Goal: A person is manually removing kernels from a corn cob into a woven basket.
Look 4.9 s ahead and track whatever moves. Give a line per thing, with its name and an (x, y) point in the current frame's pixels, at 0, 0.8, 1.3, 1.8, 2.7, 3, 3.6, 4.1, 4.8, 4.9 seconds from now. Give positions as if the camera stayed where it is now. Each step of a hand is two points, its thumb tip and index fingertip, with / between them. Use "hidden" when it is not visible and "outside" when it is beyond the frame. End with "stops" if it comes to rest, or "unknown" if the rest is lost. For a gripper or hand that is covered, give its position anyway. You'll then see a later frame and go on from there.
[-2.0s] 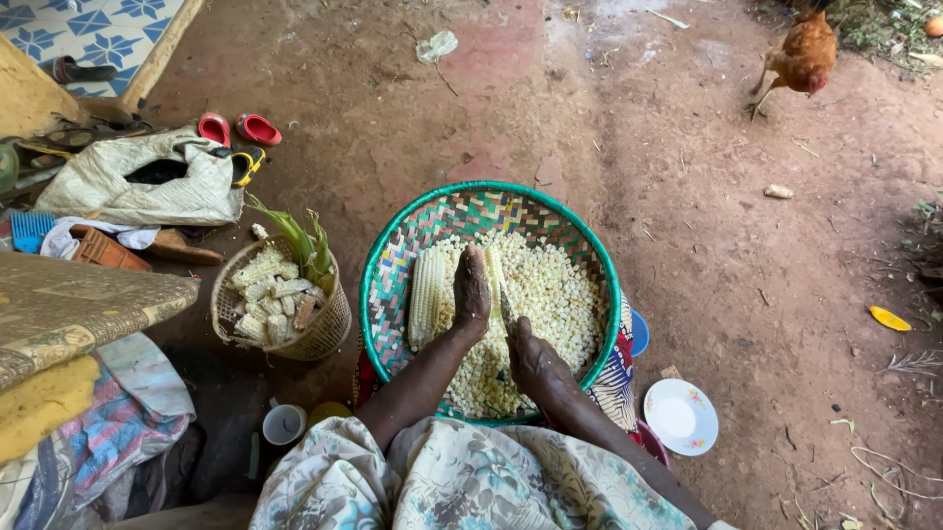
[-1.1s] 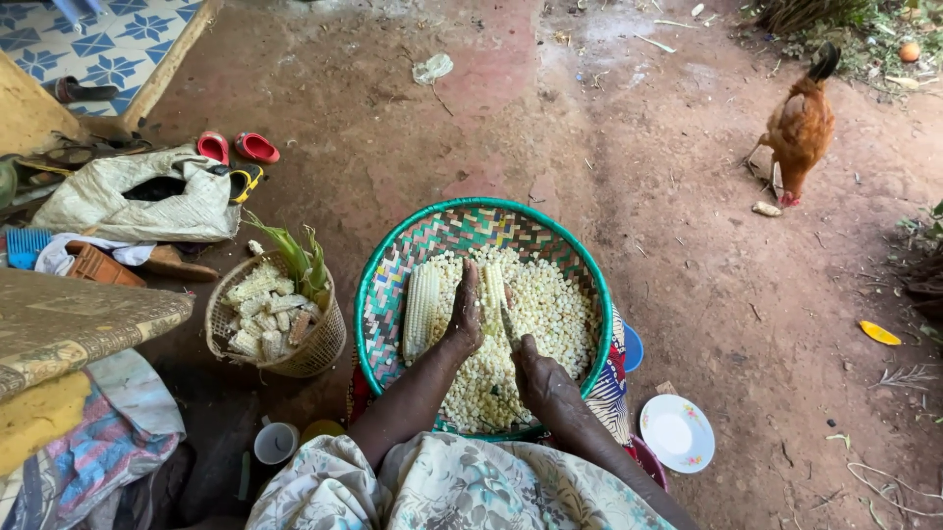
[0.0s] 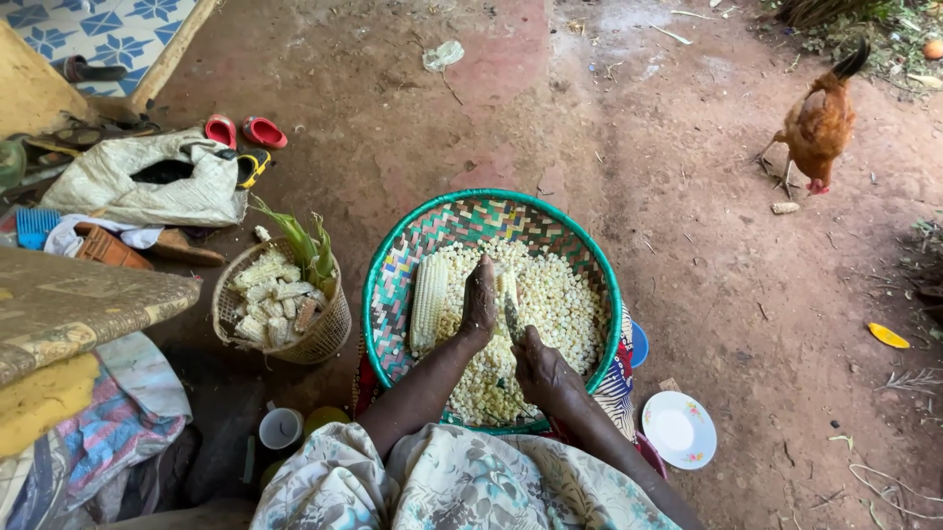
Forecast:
partly shelled corn cob: (504, 299) (505, 307) (505, 305) (502, 303) (498, 308) (504, 304) (497, 302) (499, 301) (483, 286) (484, 286)
left hand: (484, 266)/(494, 258) (497, 269)/(502, 267) (493, 267)/(511, 274) (483, 262)/(503, 275) (487, 267)/(500, 275) (491, 266)/(510, 276) (472, 263)/(483, 257) (483, 260)/(504, 279) (465, 247)/(490, 258) (464, 246)/(491, 256)
right hand: (510, 358)/(512, 327) (512, 349)/(522, 313) (514, 334)/(521, 325) (524, 352)/(531, 325) (514, 349)/(520, 325) (517, 353)/(522, 324) (523, 363)/(536, 334) (508, 359)/(521, 321) stops

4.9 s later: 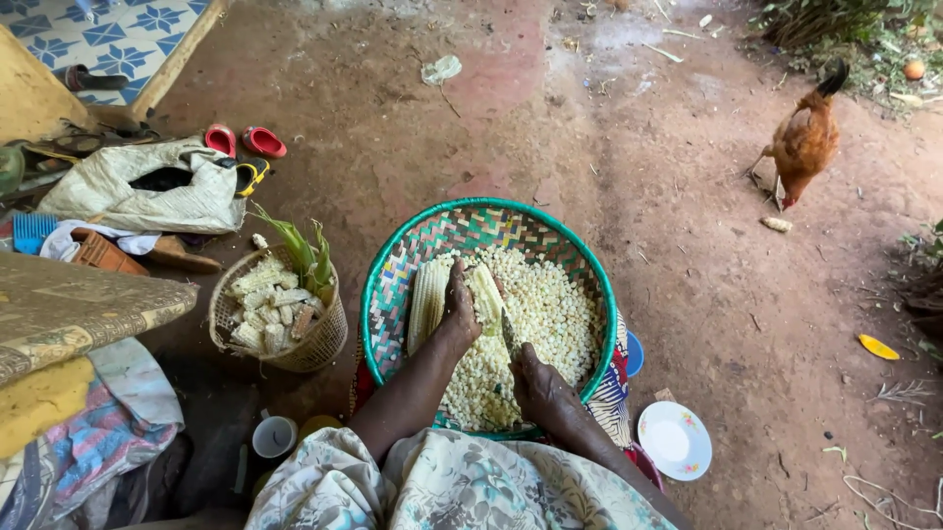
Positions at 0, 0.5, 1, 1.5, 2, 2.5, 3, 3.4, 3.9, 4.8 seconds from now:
partly shelled corn cob: (485, 297) (486, 303) (485, 300) (489, 306) (491, 307) (497, 305) (494, 306) (493, 309) (499, 311) (500, 313)
left hand: (465, 257)/(492, 267) (478, 265)/(477, 255) (457, 252)/(495, 279) (471, 254)/(504, 281) (478, 264)/(501, 285) (476, 259)/(504, 277) (472, 264)/(502, 281) (483, 266)/(506, 289) (483, 261)/(514, 287) (465, 265)/(491, 287)
right hand: (513, 371)/(521, 338) (506, 371)/(516, 340) (518, 367)/(526, 378) (510, 376)/(515, 343) (509, 380)/(520, 347) (511, 368)/(508, 356) (513, 367)/(519, 342) (529, 378)/(511, 349) (523, 363)/(524, 330) (513, 366)/(526, 329)

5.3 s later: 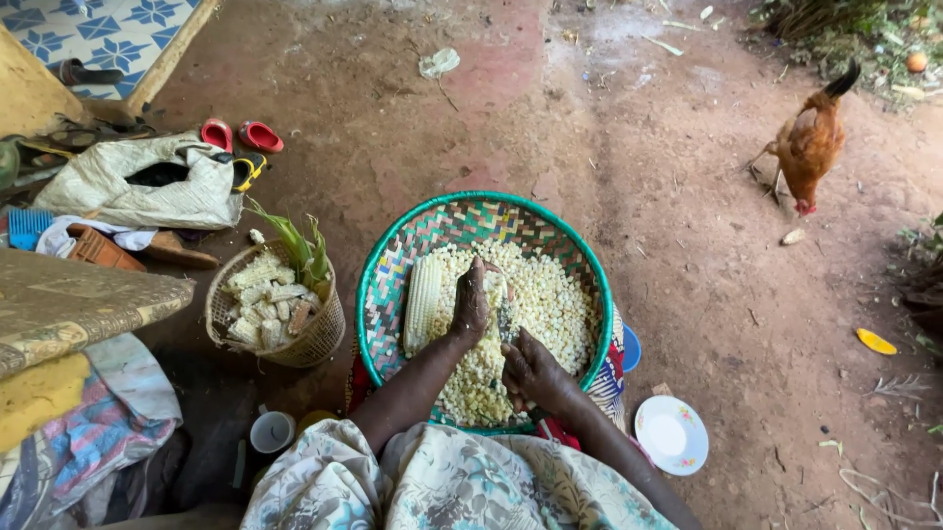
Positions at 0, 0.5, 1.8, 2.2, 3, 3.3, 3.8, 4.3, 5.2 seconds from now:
partly shelled corn cob: (495, 303) (503, 314) (500, 317) (494, 325) (493, 313) (497, 312) (493, 318) (496, 308) (489, 308)
left hand: (467, 260)/(493, 277) (484, 268)/(507, 287) (486, 261)/(516, 295) (490, 270)/(512, 293) (478, 259)/(505, 286) (481, 257)/(513, 284) (485, 261)/(506, 292) (472, 260)/(494, 279) (474, 253)/(500, 279)
right hand: (507, 347)/(500, 353) (518, 358)/(517, 312) (515, 363)/(519, 338) (512, 350)/(516, 338) (522, 366)/(522, 340) (519, 362)/(526, 334) (511, 369)/(518, 336) (509, 355)/(503, 355) (505, 373)/(515, 337)

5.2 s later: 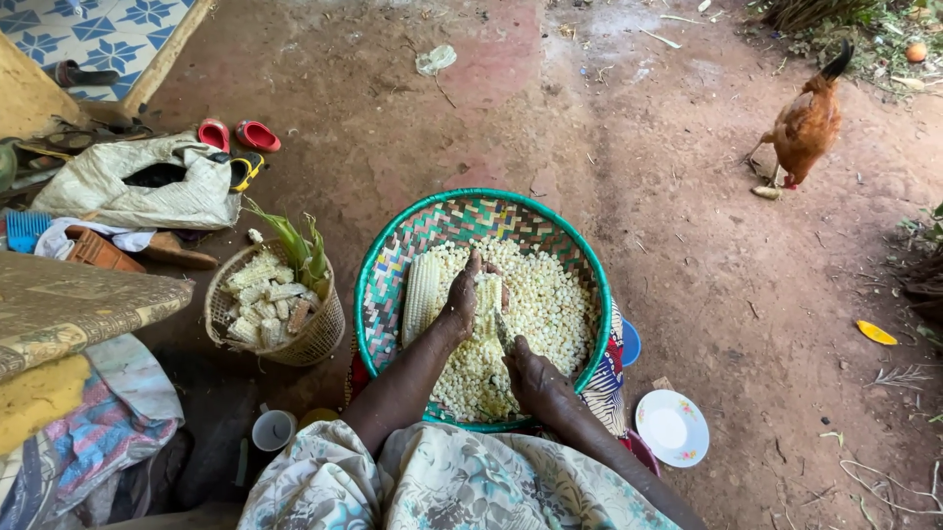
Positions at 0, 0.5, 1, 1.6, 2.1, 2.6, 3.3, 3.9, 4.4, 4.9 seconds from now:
partly shelled corn cob: (488, 305) (487, 296) (484, 288) (494, 298) (488, 291) (489, 299) (488, 297) (500, 299) (507, 289) (498, 290)
small knife: (501, 330) (502, 319) (516, 318) (511, 311) (513, 320) (514, 325) (501, 327) (530, 302) (535, 293) (507, 327)
left hand: (473, 250)/(499, 276) (459, 246)/(490, 264) (440, 248)/(479, 262) (463, 251)/(490, 265) (450, 246)/(484, 263) (454, 249)/(493, 267) (462, 253)/(486, 269) (454, 258)/(498, 282) (472, 241)/(496, 262) (468, 251)/(514, 288)
right hand: (505, 370)/(514, 334) (507, 349)/(513, 329) (514, 354)/(515, 341) (512, 349)/(520, 320) (519, 357)/(532, 327) (517, 357)/(521, 331) (505, 354)/(516, 325) (525, 344)/(525, 335) (533, 329)/(534, 322) (513, 363)/(519, 327)

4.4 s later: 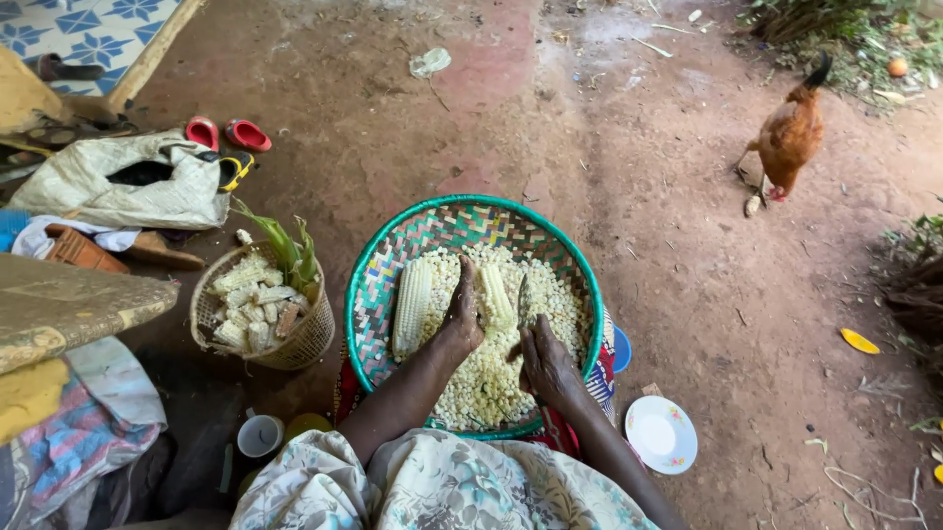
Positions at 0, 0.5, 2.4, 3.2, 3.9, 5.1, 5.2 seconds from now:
partly shelled corn cob: (495, 296) (487, 297) (508, 313) (498, 318) (500, 315) (493, 324) (489, 319)
small knife: (523, 300) (496, 334) (500, 321) (503, 331) (499, 335) (508, 326) (502, 321)
left hand: (460, 248)/(484, 269) (456, 258)/(502, 295) (484, 275)/(502, 280) (469, 269)/(475, 267) (475, 275)/(476, 268) (487, 272)/(496, 282) (485, 272)/(492, 279)
right hand: (521, 336)/(523, 329) (501, 371)/(507, 334) (504, 358)/(511, 326) (508, 369)/(515, 344) (495, 356)/(502, 372) (502, 365)/(516, 332) (501, 359)/(512, 327)

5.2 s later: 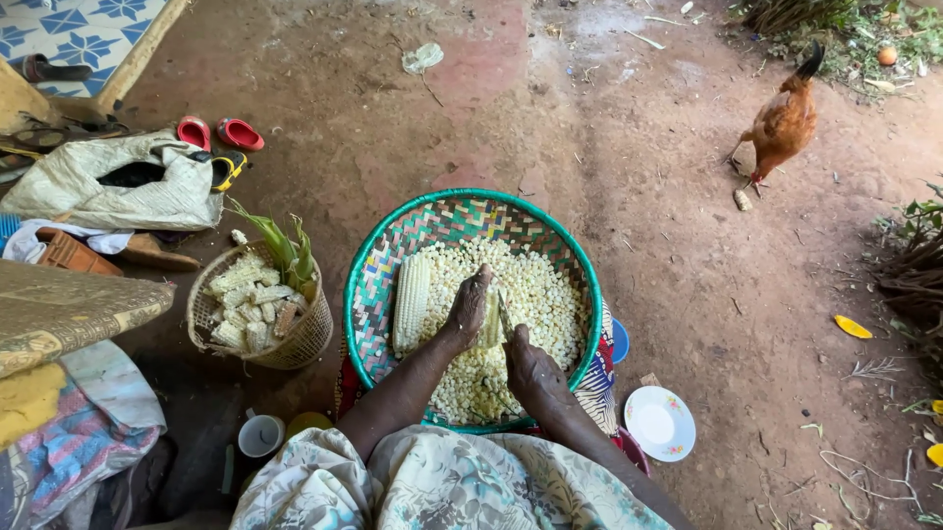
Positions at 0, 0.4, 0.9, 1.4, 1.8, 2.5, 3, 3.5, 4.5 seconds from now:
small knife: (504, 317) (506, 315) (510, 323) (502, 330) (497, 330) (500, 331) (499, 327) (492, 338) (495, 337)
left hand: (486, 268)/(493, 274) (489, 266)/(488, 258) (468, 257)/(474, 262) (484, 264)/(495, 276) (470, 266)/(489, 275) (466, 256)/(490, 274) (462, 262)/(468, 263) (458, 254)/(491, 279) (469, 258)/(500, 277)
right hand: (503, 354)/(514, 322) (506, 347)/(504, 347) (514, 362)/(532, 339) (504, 365)/(515, 330) (505, 357)/(501, 343) (506, 371)/(513, 349) (501, 363)/(507, 336) (499, 373)/(504, 354) (504, 373)/(508, 353)

